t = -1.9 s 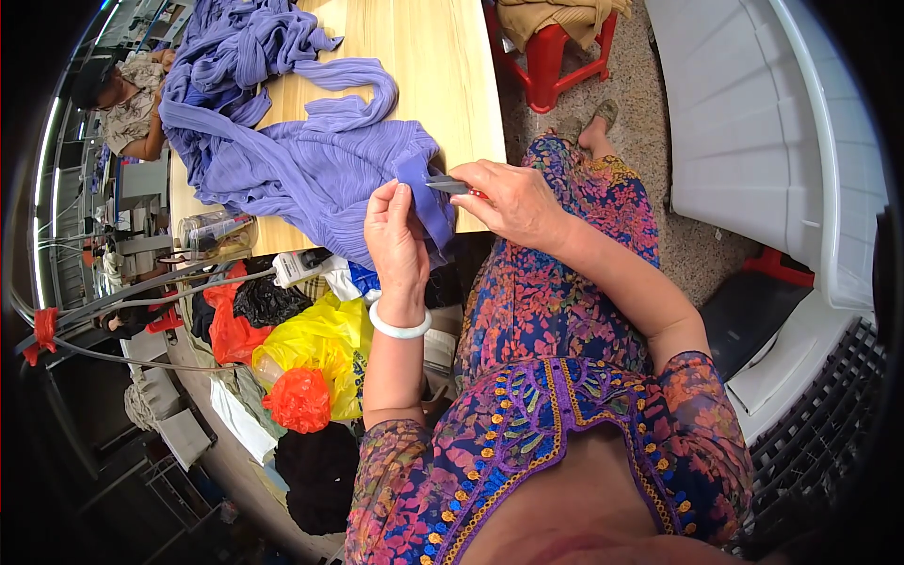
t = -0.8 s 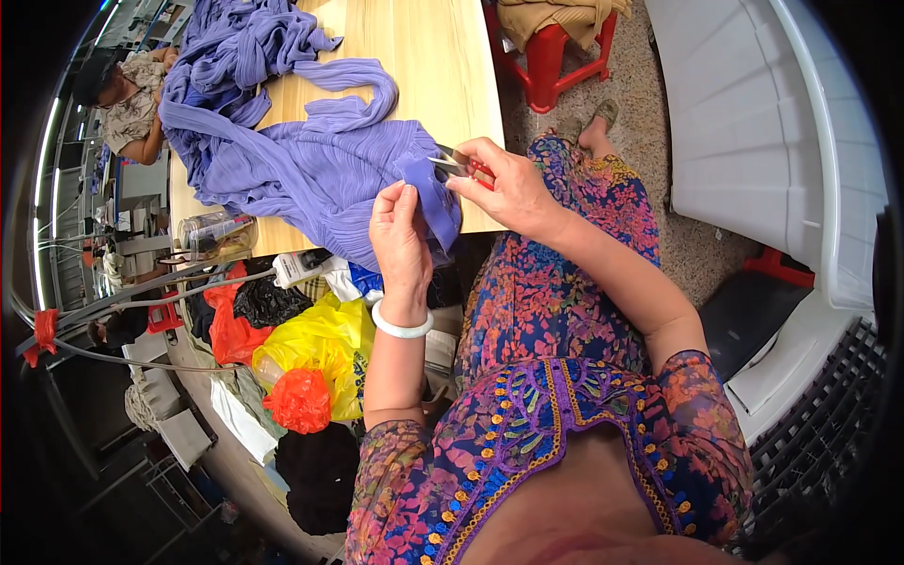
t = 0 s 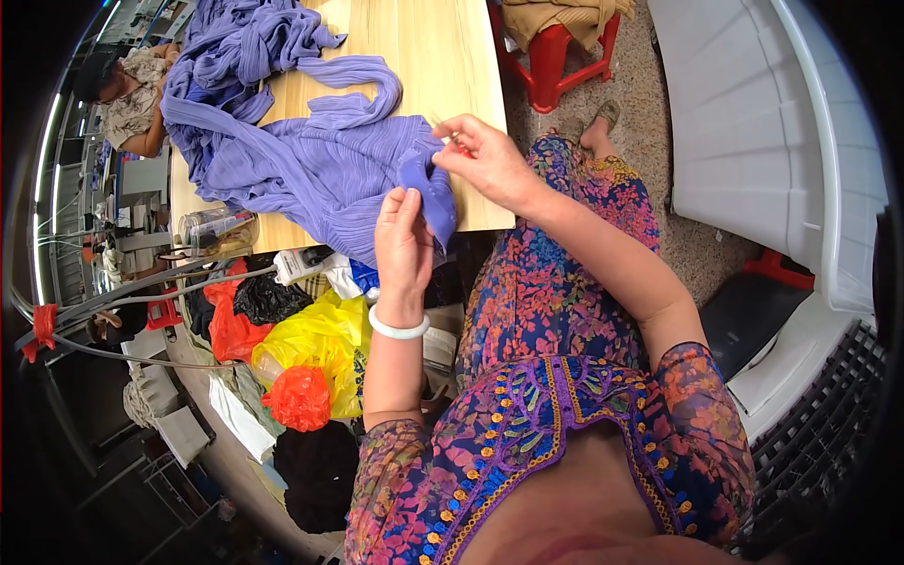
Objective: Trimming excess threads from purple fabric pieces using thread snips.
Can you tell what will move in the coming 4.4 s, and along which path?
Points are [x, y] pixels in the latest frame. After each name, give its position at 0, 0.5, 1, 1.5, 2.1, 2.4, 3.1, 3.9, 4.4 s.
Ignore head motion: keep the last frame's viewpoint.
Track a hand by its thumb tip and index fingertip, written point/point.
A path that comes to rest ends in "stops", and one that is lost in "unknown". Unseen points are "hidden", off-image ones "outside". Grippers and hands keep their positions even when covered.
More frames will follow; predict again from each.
red-handled thread snips: [453, 141] [465, 167] [467, 161] [467, 174] [468, 189] [466, 189] [456, 180] [461, 116] [468, 159]
left hand: [410, 193]/[412, 187] [403, 177]/[406, 171] [429, 190]/[431, 184] [415, 189]/[415, 183] [416, 187]/[417, 183] [419, 187]/[419, 185] [424, 179]/[427, 180] [424, 187]/[437, 179] [423, 172]/[432, 166]
right hand: [435, 160]/[435, 140] [459, 192]/[460, 157] [456, 175]/[454, 148] [463, 197]/[469, 171] [463, 206]/[463, 181] [464, 205]/[461, 180] [442, 199]/[441, 163] [443, 138]/[446, 117] [452, 173]/[452, 143]

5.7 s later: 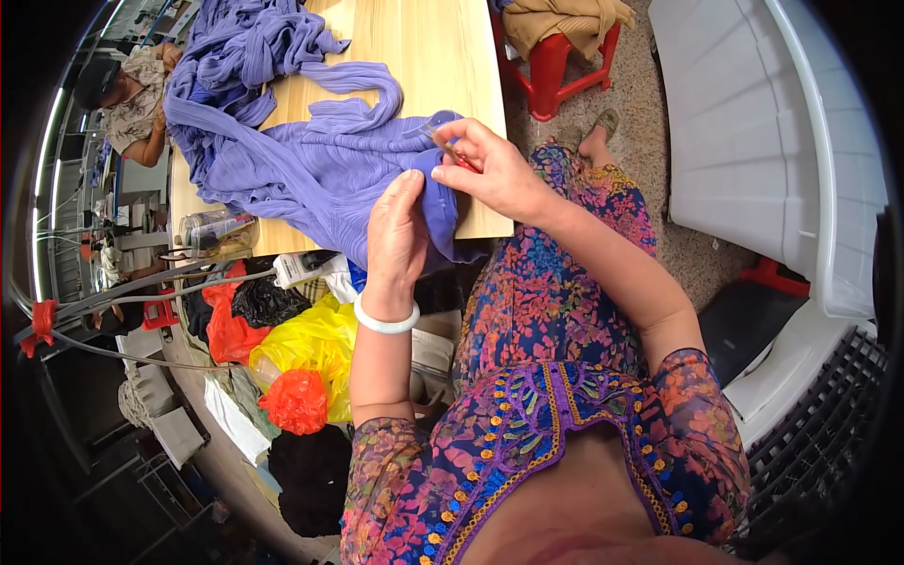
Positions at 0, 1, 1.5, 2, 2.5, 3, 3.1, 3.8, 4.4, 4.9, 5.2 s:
red-handled thread snips: [452, 153] [459, 103] [473, 136] [447, 130] [456, 118] [442, 144] [447, 133] [463, 127] [480, 148] [431, 202] [428, 194]
left hand: [415, 176]/[425, 167] [423, 190]/[438, 189] [410, 176]/[427, 168] [445, 204]/[441, 196] [415, 193]/[423, 188] [403, 188]/[412, 188] [411, 192]/[420, 194] [413, 187]/[422, 188] [455, 192]/[458, 189] [309, 232]/[306, 233] [352, 253]/[362, 247]
right hand: [439, 172]/[437, 141] [430, 126]/[433, 100] [456, 152]/[462, 133] [426, 160]/[429, 130] [441, 138]/[443, 119] [427, 171]/[425, 140] [425, 160]/[425, 131] [446, 146]/[446, 127] [465, 157]/[462, 146] [431, 225]/[426, 183] [436, 207]/[430, 191]

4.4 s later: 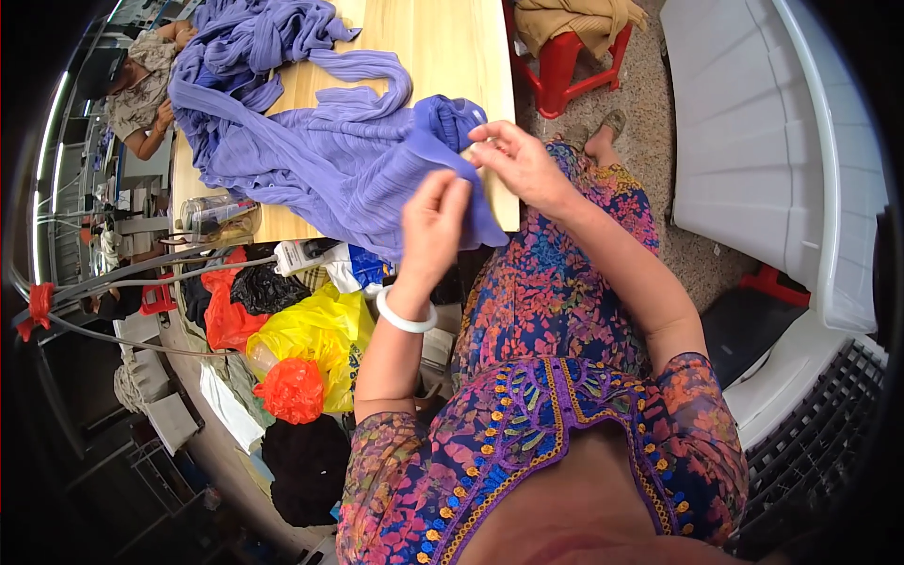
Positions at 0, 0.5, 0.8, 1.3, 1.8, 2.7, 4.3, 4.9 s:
red-handled thread snips: [489, 141] [437, 193] [434, 186] [497, 91] [487, 189] [522, 81] hidden hidden
purple pleated garment: [353, 164] [349, 173] [349, 173] [371, 166] [368, 168] [327, 157] outside [509, 99]
left hand: [462, 184]/[465, 181] [312, 220]/[309, 221] [354, 243]/[364, 237] [368, 226]/[400, 198] [339, 204]/[366, 180] [357, 153]/[323, 119] unknown
right hand: [473, 150]/[470, 139] [437, 216]/[433, 174] [441, 199]/[436, 183] [478, 109]/[485, 95] [495, 195]/[476, 176] [483, 99]/[485, 92] [420, 38]/[395, 8] [704, 92]/[689, 43]

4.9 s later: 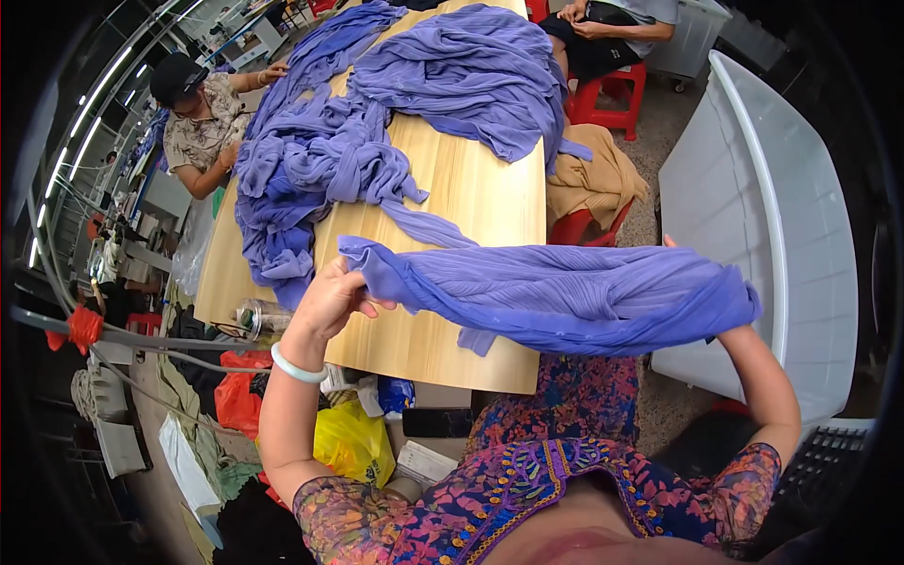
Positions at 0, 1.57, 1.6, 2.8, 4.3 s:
red-handled thread snips: hidden [492, 219] [485, 220] [556, 309] [539, 296]
purple pleated garment: [551, 294] [349, 223] [348, 224] [421, 283] [422, 296]
left hand: [372, 265]/[383, 258] [290, 190]/[285, 194] [281, 186]/[276, 190] [311, 237]/[301, 231] [487, 342]/[463, 297]
right hand: [670, 273]/[666, 234] [496, 229]/[491, 219] [481, 228]/[476, 214] [560, 310]/[553, 300] [521, 314]/[513, 298]

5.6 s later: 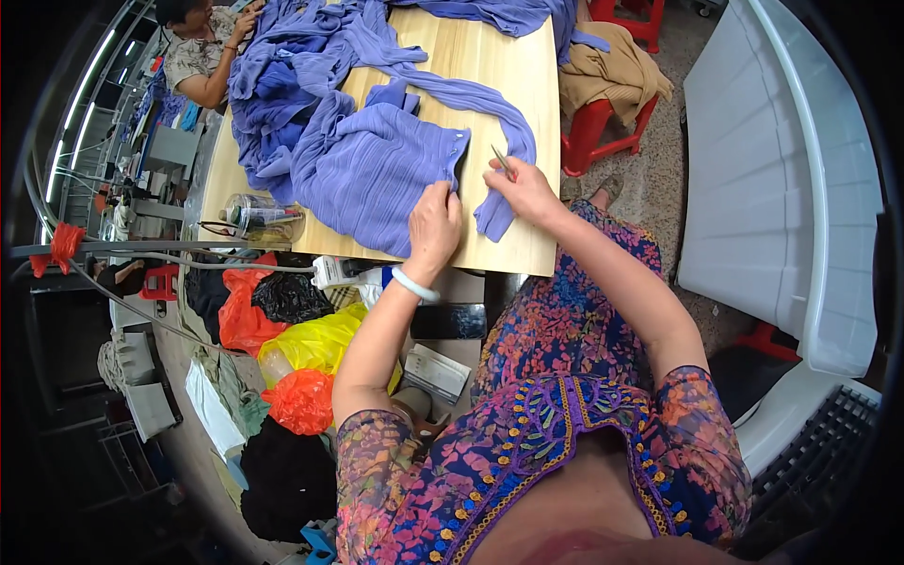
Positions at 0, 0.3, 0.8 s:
red-handled thread snips: [506, 167] [502, 158] [498, 77]
purple pleated garment: [381, 172] [386, 182] [359, 159]
left hand: [450, 194]/[447, 190] [468, 218]/[470, 204] [421, 164]/[402, 162]
right hand: [484, 177]/[491, 174] [467, 153]/[477, 139] [438, 67]/[431, 46]

